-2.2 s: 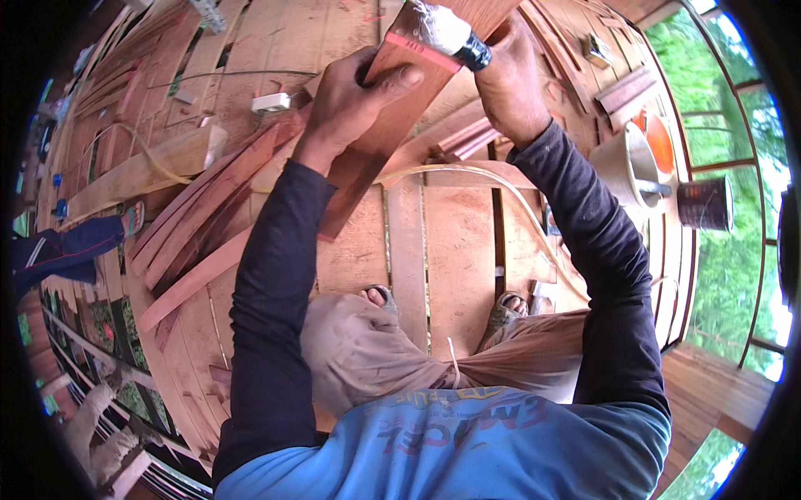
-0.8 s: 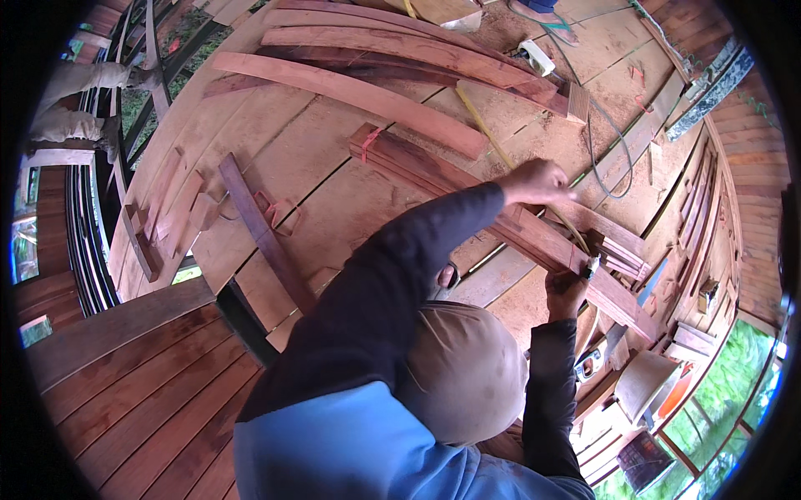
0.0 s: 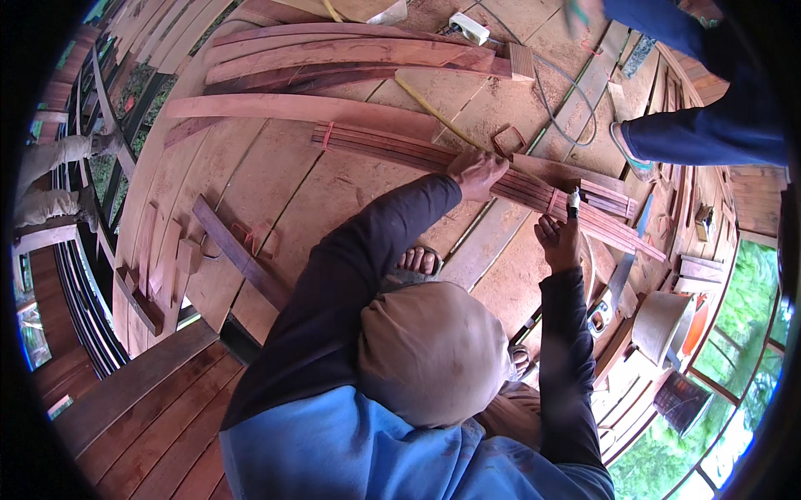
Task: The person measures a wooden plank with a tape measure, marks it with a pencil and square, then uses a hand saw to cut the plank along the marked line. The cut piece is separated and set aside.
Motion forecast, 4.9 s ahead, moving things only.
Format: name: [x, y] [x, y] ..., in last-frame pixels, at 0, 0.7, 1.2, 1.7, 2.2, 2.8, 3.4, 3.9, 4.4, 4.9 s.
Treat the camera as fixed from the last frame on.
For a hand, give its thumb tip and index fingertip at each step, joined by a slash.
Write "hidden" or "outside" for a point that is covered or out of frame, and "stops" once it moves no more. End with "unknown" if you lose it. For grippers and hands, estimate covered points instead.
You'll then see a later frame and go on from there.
long tied bundle of curved wooden planks: [503, 182] [508, 207] [552, 222] [575, 229] [572, 226] [550, 235] [558, 236] [553, 231] stops
yellow air hose: [532, 176] [532, 176] [532, 176] [566, 276] [495, 289] [470, 306] [466, 321] stops
left hand: [485, 194]/[500, 163] [456, 209]/[462, 185] [481, 208]/[500, 169] [514, 218]/[551, 186] [508, 216]/[540, 171] [490, 216]/[526, 186] [493, 221]/[526, 188] [489, 216]/[519, 183] [491, 220]/[515, 186] [491, 222]/[512, 190]
right hand: [570, 212]/[558, 216] [566, 273]/[575, 267] [581, 311]/[587, 309] [576, 299]/[591, 290] [505, 348]/[518, 318] [507, 349]/[507, 340] [632, 331]/[645, 326] [637, 326]/[654, 323] [631, 335]/[641, 329] [655, 306]/[654, 308]

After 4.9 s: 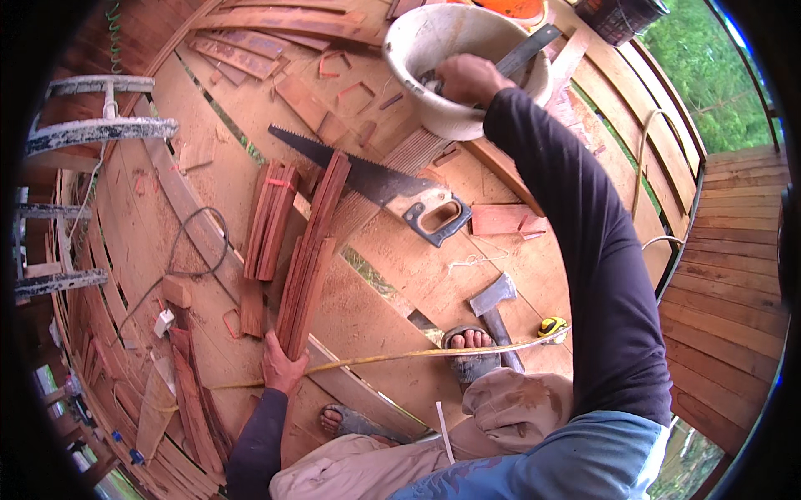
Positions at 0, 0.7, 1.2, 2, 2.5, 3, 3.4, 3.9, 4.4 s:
long tied bundle of curved wooden planks: [293, 325] [328, 307] [323, 308] [287, 303] [285, 294] [329, 298] stops
white plastic bucket: [466, 69] [476, 84] stops
yellow and black tape measure: [552, 330] [552, 330] [552, 330] [552, 330] [550, 339] [548, 297] [376, 333] [357, 355] [307, 377]
left hand: [304, 353]/[274, 329] [313, 346]/[282, 322] [311, 349]/[282, 325] [303, 323]/[275, 292] [302, 317]/[283, 282] [299, 315]/[287, 288] [339, 342]/[338, 316] [313, 359]/[308, 341] [254, 353]/[266, 354]
right hand: [443, 86]/[450, 82] [492, 77]/[492, 78] [470, 68]/[478, 67] [546, 252]/[545, 250] [553, 344]/[553, 321] [542, 312]/[556, 292] [385, 350]/[382, 313] [357, 390]/[341, 353] [347, 375]/[311, 325]

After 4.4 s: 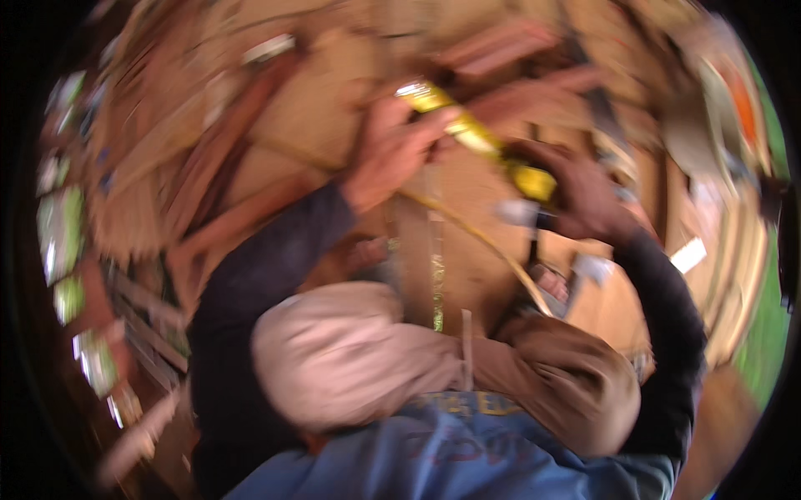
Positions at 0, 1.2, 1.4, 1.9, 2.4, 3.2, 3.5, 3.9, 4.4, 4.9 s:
yellow and black tape measure: [531, 177] [429, 151] [443, 149] [494, 112] [549, 95] [552, 120] [508, 159] [491, 160] stops
green pencil: hidden hidden hidden hidden hidden hidden hidden [480, 225] [546, 130] [535, 123]
left hand: [449, 113]/[444, 128] [253, 257]/[261, 262] [252, 256]/[260, 260] [268, 176]/[269, 181] [467, 115]/[461, 105] [475, 115]/[469, 106] [476, 112]/[471, 108] [473, 111]/[467, 106] [476, 110]/[470, 105] [478, 103]/[475, 103]
right hand: [510, 215]/[512, 146] [445, 168]/[410, 142] [446, 169]/[412, 140] [516, 122]/[484, 95] [564, 110]/[541, 70] [572, 148]/[571, 126] [521, 204]/[512, 186] [503, 221]/[500, 200] [499, 162]/[501, 151] [493, 134]/[484, 119]

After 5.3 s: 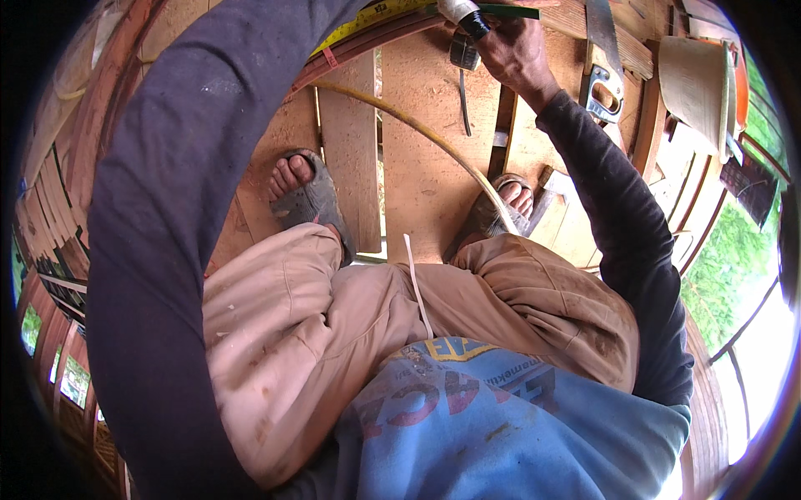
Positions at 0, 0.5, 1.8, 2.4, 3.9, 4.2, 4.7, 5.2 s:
yellow and black tape measure: [464, 49] [463, 50] [463, 52] [464, 50] [467, 46] [481, 50] [482, 87] [436, 94]
green pencil: [507, 11] [507, 11] hidden hidden [487, 44] [500, 44] [533, 64] [482, 57]
left hand: outside outside outside outside outside outside [386, 83]/[371, 75] [357, 93]/[340, 87]
right hand: [454, 23]/outside [443, 21]/outside [441, 28]/outside [443, 29]/outside [437, 64]/[482, 20] [450, 75]/[484, 29] [521, 74]/[477, 55] [460, 56]/[436, 87]

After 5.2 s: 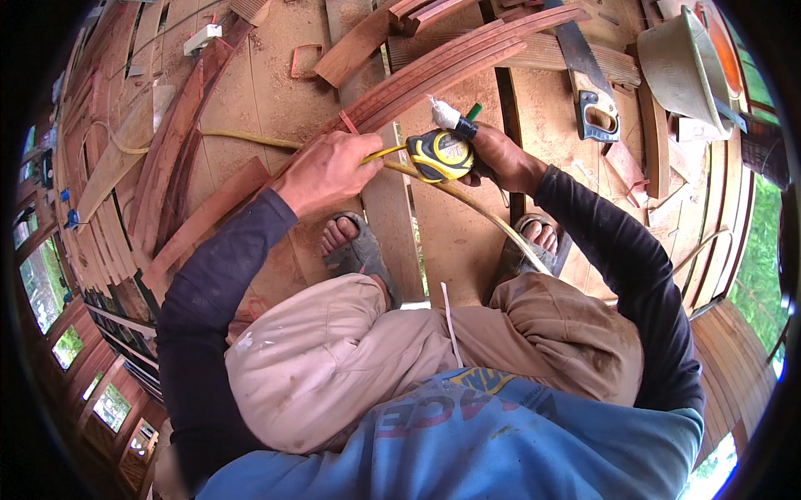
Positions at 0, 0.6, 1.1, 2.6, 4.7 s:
yellow and black tape measure: [441, 154] [450, 146] [505, 133] hidden hidden
green pencil: [471, 115] [487, 105] [545, 111] [713, 95] hidden
short tied bundle of wooden pieces: [428, 10] [428, 10] outside outside outside
short curved wooden plank: [355, 47] [355, 47] [355, 47] outside outside
left hand: [379, 162]/[366, 158] [415, 147]/[399, 136] [434, 22]/outside [347, 63]/[337, 29] [600, 65]/[595, 5]
right hand: [451, 118]/[441, 148] [465, 104]/[450, 136] [527, 103]/[499, 120] [703, 84]/[710, 83] unknown

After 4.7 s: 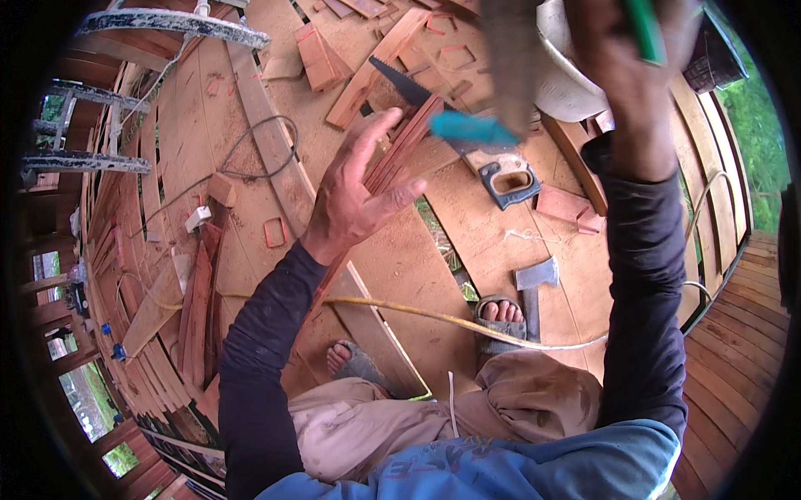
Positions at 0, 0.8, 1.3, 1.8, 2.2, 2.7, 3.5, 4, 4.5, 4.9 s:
green pencil: [643, 27] [410, 224] [394, 270] [383, 260] [381, 257] [388, 256] stops
try square with teal handle: [507, 81] [377, 275] [321, 246] [315, 235] [314, 236] [313, 233] [308, 232] [309, 231] [310, 235] [320, 242]
left hand: [422, 183]/[402, 125] [413, 311]/[418, 303] [348, 269]/[340, 273] [363, 286]/[325, 229] [362, 285]/[322, 231] [361, 287]/[325, 229] stops
right hand: outside [389, 236]/[381, 231] [380, 280]/[372, 278] [371, 270]/[365, 269] [370, 268]/[362, 264] stops

